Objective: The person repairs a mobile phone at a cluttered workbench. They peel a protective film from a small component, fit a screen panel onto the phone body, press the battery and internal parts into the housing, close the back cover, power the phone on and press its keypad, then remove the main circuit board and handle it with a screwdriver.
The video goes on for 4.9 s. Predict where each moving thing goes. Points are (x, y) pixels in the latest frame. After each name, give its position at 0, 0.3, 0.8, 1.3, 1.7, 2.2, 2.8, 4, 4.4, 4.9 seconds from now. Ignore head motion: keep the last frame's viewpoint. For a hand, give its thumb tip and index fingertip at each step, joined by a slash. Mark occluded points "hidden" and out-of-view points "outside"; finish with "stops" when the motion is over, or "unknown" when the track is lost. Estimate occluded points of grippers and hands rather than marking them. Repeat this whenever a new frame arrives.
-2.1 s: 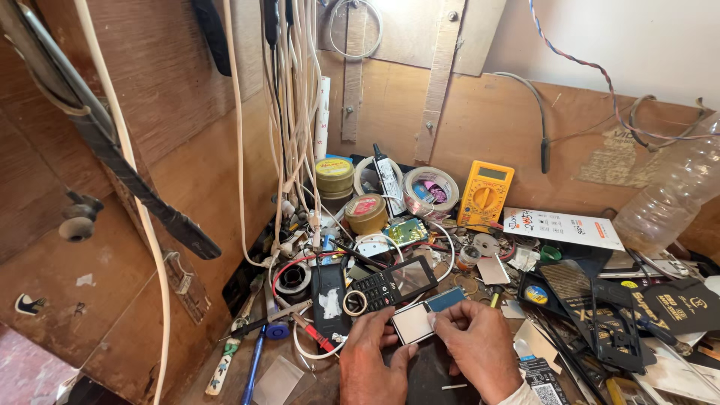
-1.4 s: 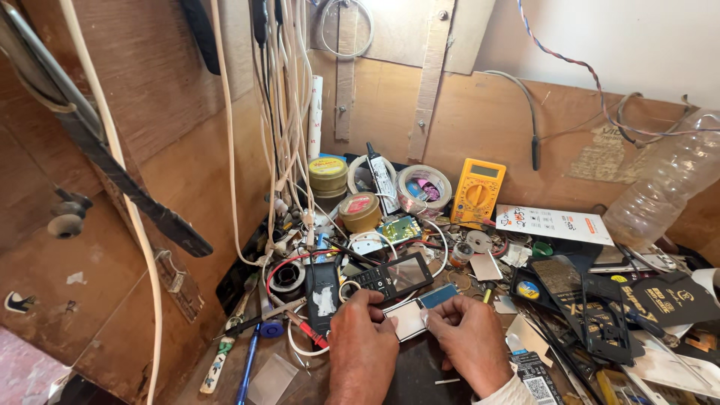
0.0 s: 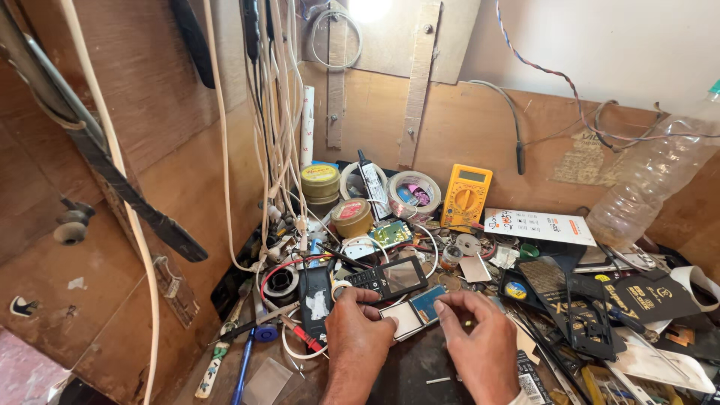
phone circuit board: (415, 312) (426, 311) (423, 310) (437, 307) (424, 304) (419, 300) (439, 301) (460, 320) stops
small phone screen panel: (402, 320) (416, 320) (413, 318) (431, 315) (414, 311) (405, 311) (428, 310) (467, 276) (460, 281) (484, 314)
left hand: (395, 321)/(376, 301) (408, 322)/(387, 302) (406, 321)/(387, 302) (426, 316)/(404, 300) (407, 313)/(387, 294) (399, 312)/(388, 297) (420, 302)/(414, 305) (457, 282)/(463, 266) (471, 276)/(458, 265) (497, 307)/(486, 301)
right hand: (438, 309)/(442, 306) (450, 332)/(432, 303) (463, 323)/(444, 293) (470, 317)/(469, 284) (449, 310)/(449, 283) (418, 335)/(420, 315) (439, 339)/(437, 320) (476, 293)/(485, 276) (466, 297)/(473, 283) (500, 328)/(495, 315)

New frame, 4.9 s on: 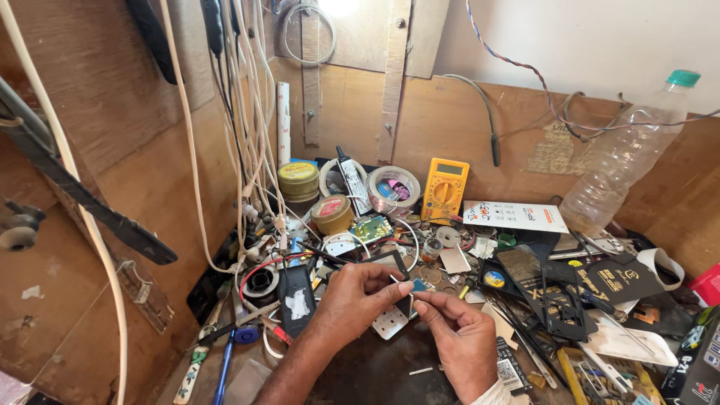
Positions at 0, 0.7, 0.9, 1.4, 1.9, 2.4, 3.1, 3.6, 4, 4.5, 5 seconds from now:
small phone screen panel: (403, 296) (404, 291) (402, 287) (400, 285) (397, 287) (388, 293) (398, 302) (409, 301) (413, 299) (423, 295) (414, 303)
left hand: (407, 287)/(403, 283) (406, 284)/(405, 275) (402, 280)/(402, 269) (396, 285)/(398, 270) (395, 286)/(395, 271) (389, 294)/(388, 277) (400, 302)/(399, 287) (412, 300)/(409, 288) (415, 295)/(410, 287) (413, 288)/(413, 282) (410, 334)/(397, 295)
right hand: (419, 308)/(417, 297) (420, 298)/(418, 292) (417, 294)/(419, 288) (413, 292)/(418, 286) (409, 295)/(413, 288) (401, 305)/(405, 295) (414, 316)/(416, 305) (433, 323)/(426, 300) (424, 322)/(435, 294) (431, 308)/(439, 293) (426, 307)/(431, 298)

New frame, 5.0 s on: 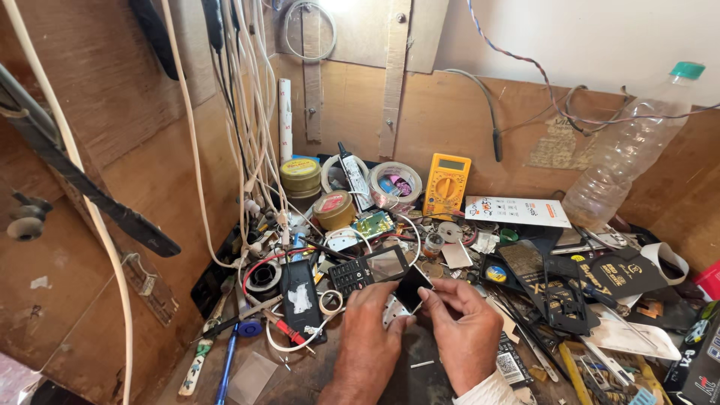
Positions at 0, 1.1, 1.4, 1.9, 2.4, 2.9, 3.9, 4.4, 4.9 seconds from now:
phone circuit board: (398, 308) (387, 311) (385, 309) hidden hidden hidden (390, 282) (392, 278) (396, 275)
small phone screen panel: (412, 289) (399, 290) (397, 288) (395, 288) (395, 286) (388, 289) (381, 288) (383, 284) (382, 281)
left hand: (407, 319)/(394, 281) (397, 314)/(382, 286) (394, 311)/(382, 286) (393, 311)/(377, 275) (396, 301)/(373, 259) (388, 306)/(365, 265) (383, 304)/(357, 261) (384, 301)/(361, 264) (386, 296)/(361, 259)
right hand: (423, 293)/(429, 284) (415, 291)/(418, 288) (417, 288)/(417, 287) (414, 286)/(417, 285) (421, 290)/(416, 282) (412, 292)/(408, 284) (414, 291)/(416, 280) stops

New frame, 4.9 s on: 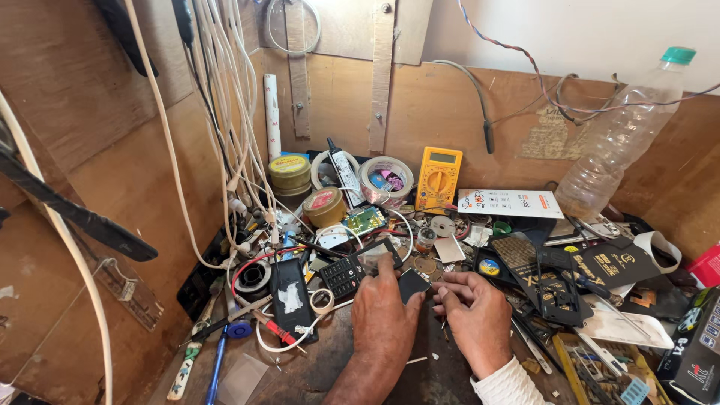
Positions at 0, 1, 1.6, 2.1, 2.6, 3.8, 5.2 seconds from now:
phone circuit board: (426, 275) (433, 268) (432, 269) (432, 293) (444, 306) (466, 274) (473, 271)
small phone screen panel: (412, 283) (423, 274) (424, 276) (436, 272) (452, 280) (463, 251) (468, 248)
left hand: (418, 300)/(387, 258) (429, 293)/(401, 253) (431, 290)/(402, 248) (449, 285)/(409, 241) (443, 292)/(413, 248) (460, 251)/(459, 236) (465, 249)/(460, 235)
right hand: (445, 289)/(443, 277) (451, 282)/(453, 266) (451, 282)/(453, 263) (455, 273)/(454, 272) (467, 279)/(466, 282) (475, 259)/(479, 241) (490, 258)/(485, 247)

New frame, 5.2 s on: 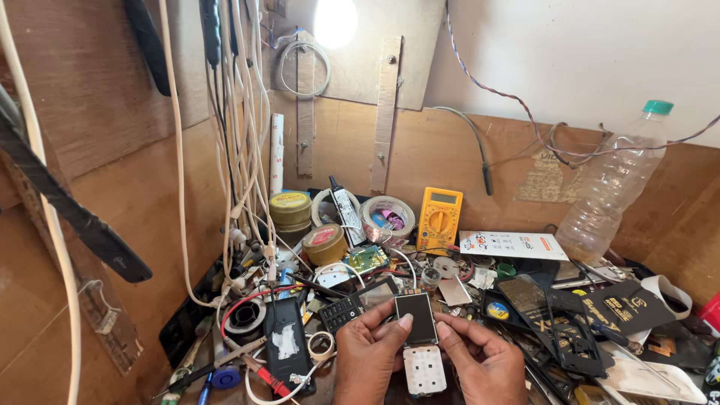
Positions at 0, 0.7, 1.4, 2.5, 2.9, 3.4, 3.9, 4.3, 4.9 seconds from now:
phone circuit board: (421, 349) (429, 351) (438, 353) (453, 340) (466, 328) (431, 324) (438, 341) (439, 347) (437, 349)
small phone screen panel: (415, 318) (425, 321) (432, 324) (452, 311) (446, 310) hidden hidden hidden hidden
left hand: (408, 320)/(406, 301) (418, 324)/(418, 309) (412, 314)/(421, 315) (418, 321)/(413, 301) (413, 301)/(425, 305) (421, 322)/(415, 300) (429, 329)/(426, 310) (430, 334)/(426, 312) (427, 336)/(420, 315)
right hand: (441, 332)/(437, 316) (442, 332)/(441, 329) (448, 333)/(447, 328) (472, 323)/(464, 320) (465, 330)/(476, 319) (437, 355)/(435, 341) (446, 329)/(457, 319) (468, 316)/(476, 313) (456, 329)/(467, 315)

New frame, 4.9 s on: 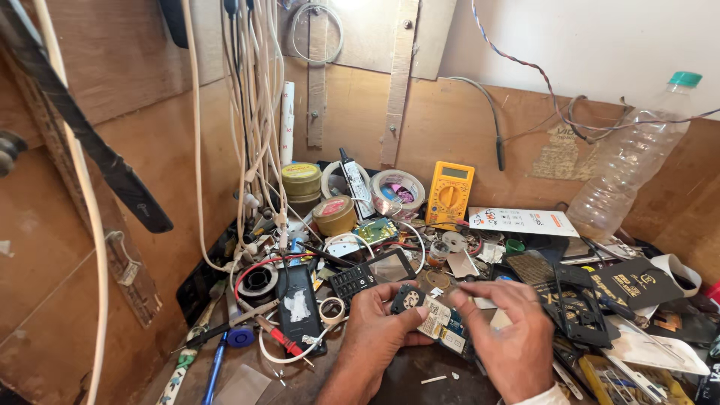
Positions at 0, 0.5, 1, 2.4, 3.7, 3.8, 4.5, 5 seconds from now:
phone circuit board: (434, 321) (433, 320) (440, 319) (447, 315) (468, 307) (470, 305) (475, 305) (477, 303)
black phone front housing with keypad: (371, 276) (371, 276) (371, 276) (371, 276) (399, 271) (402, 272) (399, 265) (410, 263)
left hand: (425, 308)/(419, 288) (425, 312)/(413, 285) (402, 277)/(419, 292) (410, 285)/(404, 290) (408, 291)/(406, 267) (407, 287)/(402, 257) (409, 289)/(398, 252) (394, 251)/(408, 243)
right hand: (454, 302)/(466, 288) (426, 342)/(437, 296) (432, 336)/(448, 299) (438, 334)/(456, 295) (458, 317)/(480, 294) (459, 317)/(481, 295) (462, 316)/(485, 295) (464, 313)/(487, 292)

